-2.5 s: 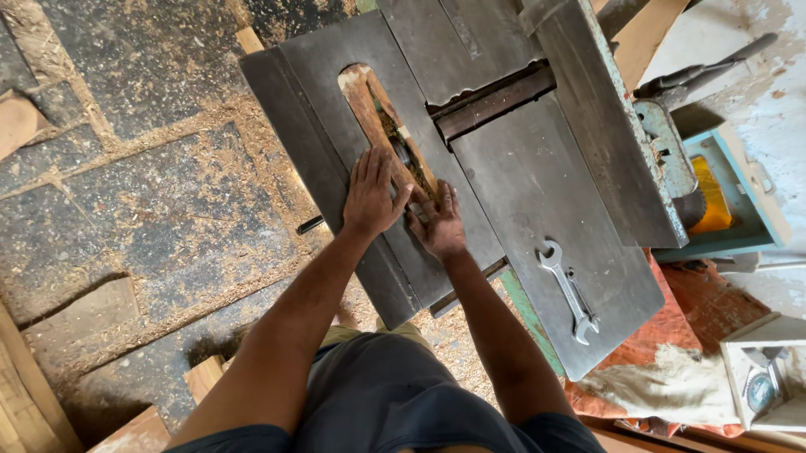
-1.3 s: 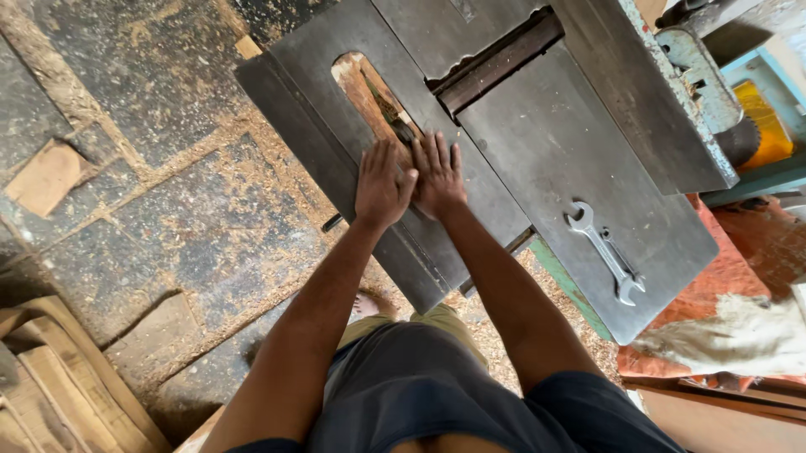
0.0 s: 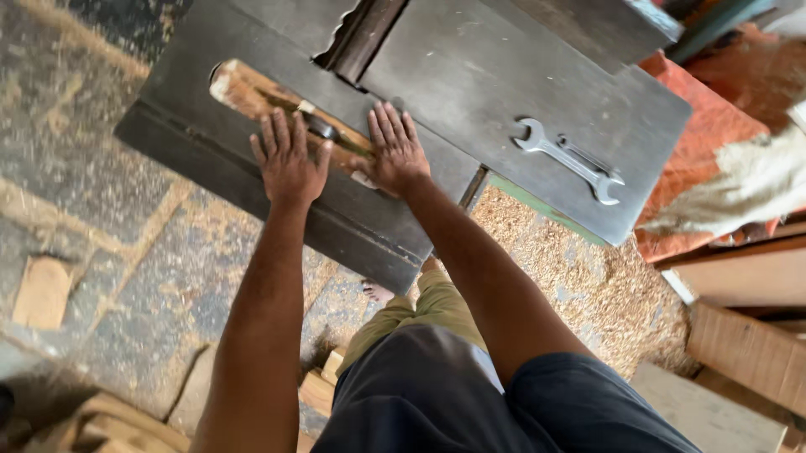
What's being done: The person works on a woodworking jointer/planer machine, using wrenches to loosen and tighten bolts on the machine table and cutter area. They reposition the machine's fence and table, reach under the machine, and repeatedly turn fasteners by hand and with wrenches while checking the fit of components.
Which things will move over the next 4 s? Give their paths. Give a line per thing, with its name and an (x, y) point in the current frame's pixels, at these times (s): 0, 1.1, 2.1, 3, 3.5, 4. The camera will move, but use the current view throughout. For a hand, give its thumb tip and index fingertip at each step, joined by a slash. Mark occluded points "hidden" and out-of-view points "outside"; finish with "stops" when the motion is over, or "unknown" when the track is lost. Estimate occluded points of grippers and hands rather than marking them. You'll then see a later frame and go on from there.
left hand: (326, 135)/(294, 105) (414, 242)/(392, 199) (378, 197)/(339, 175) (332, 169)/(274, 157) (325, 155)/(270, 149) (323, 161)/(266, 149)
right hand: (353, 158)/(375, 109) (490, 248)/(489, 235) (402, 216)/(394, 175) (402, 238)/(392, 199) (402, 234)/(392, 204) (411, 222)/(400, 195)

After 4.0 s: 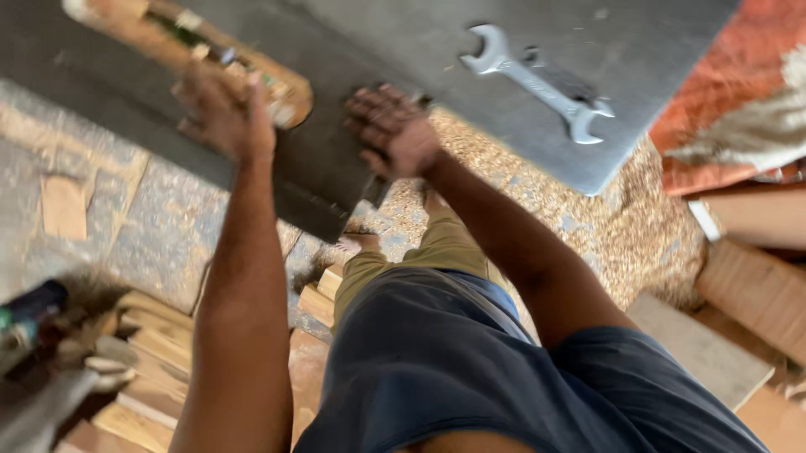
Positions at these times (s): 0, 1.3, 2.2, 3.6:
left hand: (253, 81)/(184, 66) (238, 324)/(236, 312) (149, 318)/(167, 306) (36, 175)/(50, 176)
right hand: (364, 154)/(350, 121) (238, 241)/(242, 240) (228, 209)/(238, 180) (276, 135)/(294, 126)

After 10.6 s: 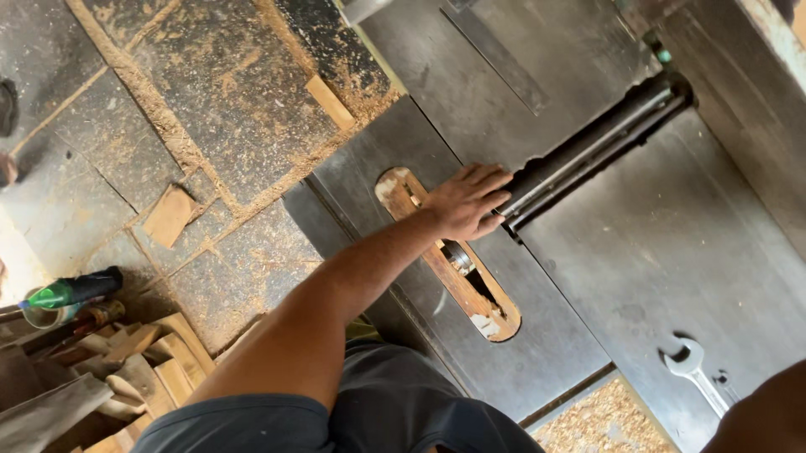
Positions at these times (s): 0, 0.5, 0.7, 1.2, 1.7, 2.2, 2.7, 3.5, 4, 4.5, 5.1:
cylindrical jointer cutter head: (592, 148) (585, 176) (568, 190) (586, 171) (597, 178) (562, 161) stops
left hand: (497, 221)/(500, 192) (502, 220)/(504, 194) (495, 220)/(498, 196) (491, 219)/(495, 196) (502, 212)/(507, 190) (492, 198)/(493, 184) (589, 416)/(604, 396) (708, 439)/(715, 416) (637, 397)/(614, 372) (655, 405)/(615, 378) (669, 372)/(648, 342)

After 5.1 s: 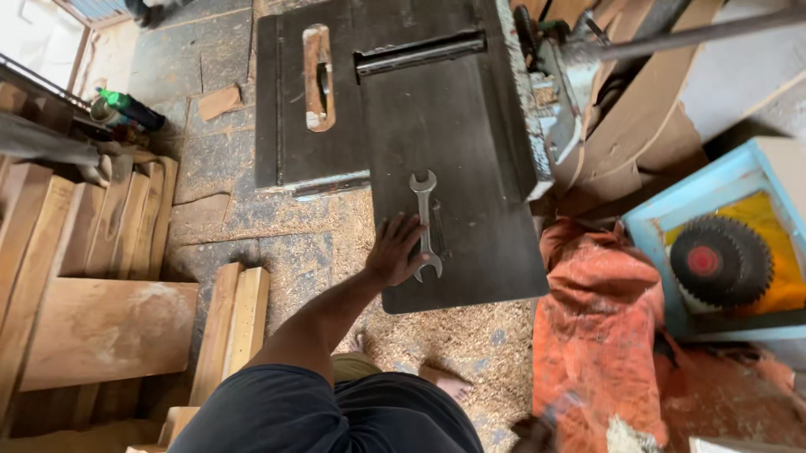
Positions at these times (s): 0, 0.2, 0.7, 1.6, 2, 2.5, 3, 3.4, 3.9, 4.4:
medium open-ended steel wrench: hidden (469, 329) (483, 323) (236, 178) (169, 148) (188, 103) (267, 99) (316, 114) (385, 120) (410, 106)
cylindrical jointer cutter head: (419, 54) (419, 54) (419, 54) (419, 54) (419, 54) (419, 54) (419, 54) (419, 54) (409, 95) (406, 101)
left hand: (435, 254)/(430, 223) (433, 270)/(428, 227) (309, 305)/(305, 279) (158, 312)/(163, 315) (171, 307)/(177, 311) (176, 129)/(188, 129) (245, 111)/(254, 119) (308, 104)/(313, 101) (386, 109)/(411, 101) (385, 121)/(416, 113)
right hand: (552, 368)/(562, 360) (486, 356)/(492, 346) (479, 331)/(486, 316) (232, 185)/(242, 195) (160, 144)/(169, 161) (182, 96)/(185, 116) (258, 95)/(257, 103) (321, 123)/(318, 123) (378, 125)/(385, 129) (402, 109)/(408, 112)

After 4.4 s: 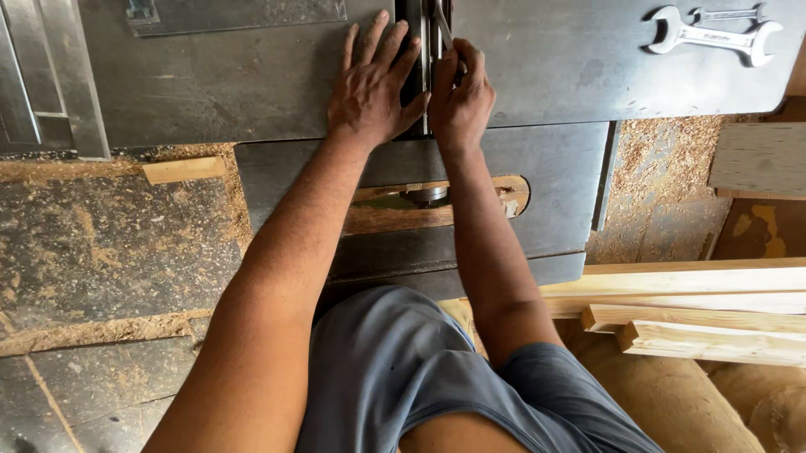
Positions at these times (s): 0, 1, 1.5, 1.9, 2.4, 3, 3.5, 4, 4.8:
medium open-ended steel wrench: (447, 35) (542, 62) outside outside (619, 61) (558, 66) (760, 14) hidden hidden
cylindrical jointer cutter head: (421, 44) outside outside outside outside outside hidden hidden hidden
left hand: (427, 94)/(411, 36) (410, 89)/(401, 43) (385, 85)/(372, 40) (370, 88)/(358, 44) (364, 80)/(357, 31) outside outside outside outside
right hand: (454, 50)/(458, 41) (540, 70)/(553, 67) outside outside (613, 73)/(609, 60) (569, 85)/(567, 70) (755, 9)/(742, 10) outside unknown

